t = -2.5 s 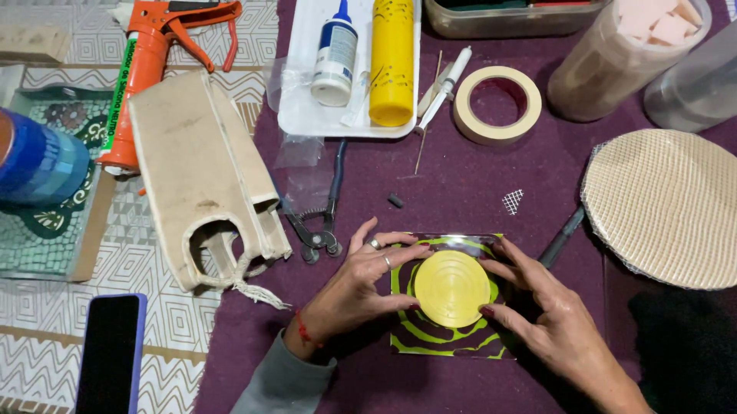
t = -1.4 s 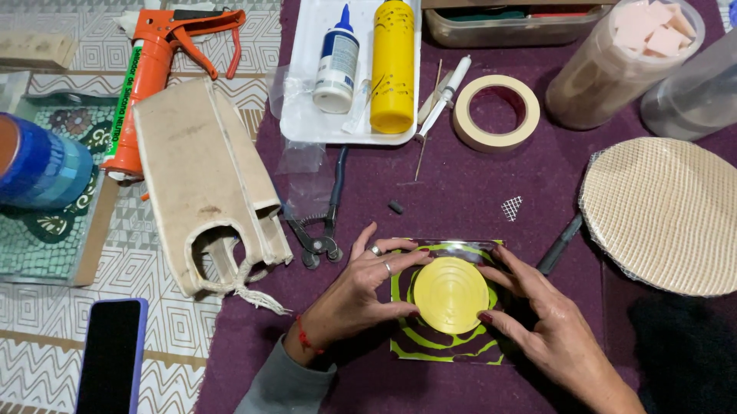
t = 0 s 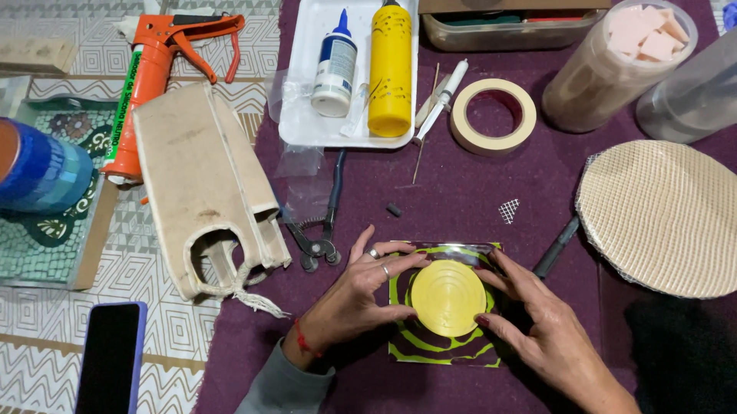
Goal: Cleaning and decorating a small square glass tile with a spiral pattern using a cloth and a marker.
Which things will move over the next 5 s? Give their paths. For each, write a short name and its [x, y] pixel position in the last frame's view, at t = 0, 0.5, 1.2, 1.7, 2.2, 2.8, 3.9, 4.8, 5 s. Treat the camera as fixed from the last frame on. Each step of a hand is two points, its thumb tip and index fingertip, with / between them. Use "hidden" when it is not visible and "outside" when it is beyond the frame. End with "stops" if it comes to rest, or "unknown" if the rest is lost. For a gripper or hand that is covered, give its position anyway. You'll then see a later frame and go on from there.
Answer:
left hand: [411, 322]/[427, 264] [412, 324]/[427, 263] [422, 323]/[436, 276] [409, 300]/[424, 257] [404, 296]/[416, 253] [412, 312]/[422, 258] stops
right hand: [482, 324]/[493, 252] [483, 325]/[495, 252] [475, 346]/[493, 254] stops

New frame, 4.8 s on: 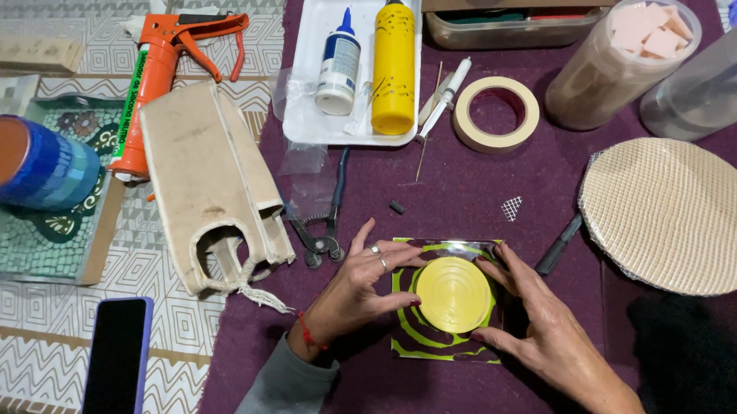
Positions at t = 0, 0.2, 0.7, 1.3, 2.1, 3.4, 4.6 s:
black marker: [560, 244] [560, 244] [560, 244] [574, 232] [524, 257] [566, 253] [564, 253]
left hand: [416, 307]/[425, 254] [416, 307]/[423, 255] [394, 270]/[409, 241] [369, 251]/[385, 223] [359, 240]/[365, 208] [437, 335]/[459, 307] [429, 330]/[455, 306]
right hand: [480, 341]/[498, 245] [480, 341]/[499, 243] [490, 331]/[511, 243] [561, 249]/[588, 244] [536, 276]/[519, 258] [579, 268]/[585, 253] [575, 270]/[582, 252]

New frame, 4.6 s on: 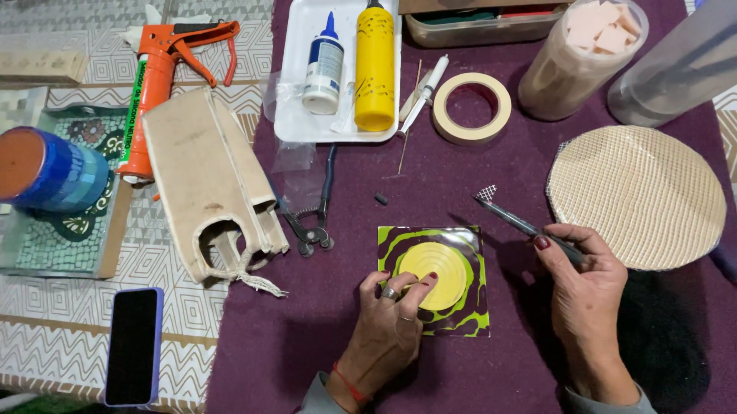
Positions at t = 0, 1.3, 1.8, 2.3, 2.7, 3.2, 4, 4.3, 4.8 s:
black marker: [531, 231] [499, 238] [498, 240] [495, 242] stops
left hand: [409, 307]/[428, 283] [417, 304]/[429, 286] [420, 304]/[430, 284] [416, 303]/[429, 284] [423, 299]/[429, 283] stops
right hand: [542, 247]/[548, 229] [511, 243]/[500, 231] [507, 245]/[497, 232] [503, 249]/[493, 233] [503, 250]/[492, 236] [510, 250]/[500, 235] [505, 251]/[497, 236] stops

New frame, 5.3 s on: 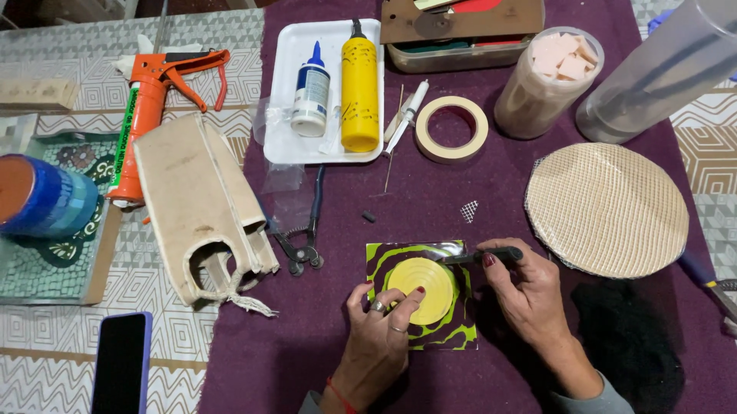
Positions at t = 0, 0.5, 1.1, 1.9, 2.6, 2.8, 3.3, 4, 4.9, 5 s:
round yellow lid: [420, 291] [420, 291] [419, 291] [419, 290] [481, 228] [474, 223] [439, 208] [424, 205] stops
black marker: [479, 258] [481, 257] [483, 262] [455, 275] [528, 219] [518, 214] [470, 202] [454, 208] [447, 268] [445, 268]
left hand: [412, 315]/[418, 297] [408, 313]/[418, 296] [410, 318]/[417, 296] [415, 320]/[419, 297] [365, 310]/[362, 284] [368, 308]/[361, 279] [371, 311]/[363, 277] [431, 353]/[377, 273] [397, 331]/[357, 280] [388, 314]/[362, 275]
right hand: [487, 263]/[478, 250] [489, 264]/[481, 250] [495, 265]/[487, 252] [434, 337]/[431, 270] [474, 267]/[498, 222] [465, 259]/[490, 193] [427, 238]/[453, 183] [417, 248]/[433, 209] [430, 316]/[431, 271] [435, 315]/[430, 274]

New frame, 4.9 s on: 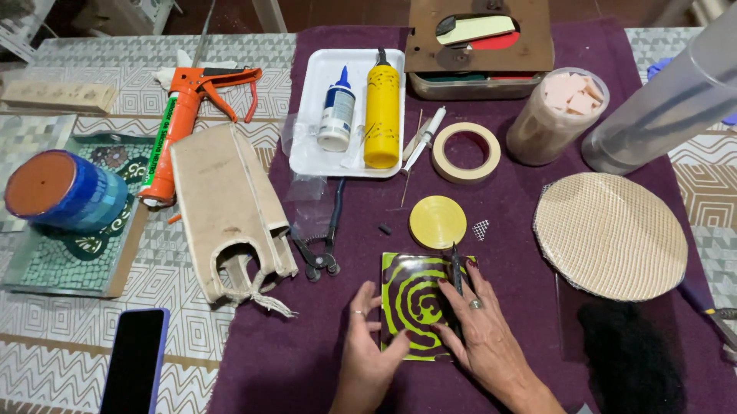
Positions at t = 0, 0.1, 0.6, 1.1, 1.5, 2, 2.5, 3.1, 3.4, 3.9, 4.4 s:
square glass tile with green spiral: [428, 307] [430, 310] [442, 296] [439, 289] [443, 298] [439, 281] [551, 261] outside hidden hidden outside
black marker: [457, 279] [455, 279] [464, 278] [461, 283] [456, 289] [479, 321] outside hidden hidden hidden hidden
left hand: [406, 337]/[370, 286] [399, 320]/[375, 282] [415, 292]/[409, 271] [421, 299]/[409, 268] [411, 293]/[409, 279] [416, 281]/[407, 266] [517, 286]/[521, 227] unknown
right hand: [439, 326]/[442, 281] [443, 325]/[441, 283] [456, 315]/[449, 290] [458, 317]/[443, 291] [450, 308]/[444, 293] [496, 333]/[496, 310] outside unknown

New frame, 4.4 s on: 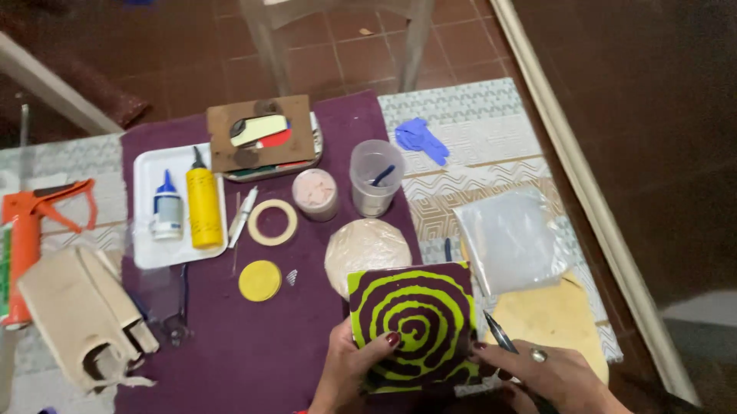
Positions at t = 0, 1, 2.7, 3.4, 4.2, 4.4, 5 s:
square glass tile with green spiral: [413, 329] [283, 349] [296, 336] [207, 342] [199, 322] [224, 321] [259, 329]
black marker: [509, 351] [354, 329] [420, 328] [301, 367] [262, 352] [286, 336] [300, 334]
left hand: [396, 343]/[399, 328] [251, 374]/[249, 337] [130, 370]/[140, 322] [135, 352]/[150, 334] [182, 342]/[180, 320] [220, 328]/[218, 311] [248, 335]/[224, 312]
right hand: [511, 395]/[485, 351] [340, 352]/[330, 325] [412, 324]/[387, 327] [297, 374]/[303, 351] [237, 333]/[241, 311] [271, 312]/[270, 292] [294, 332]/[292, 324]

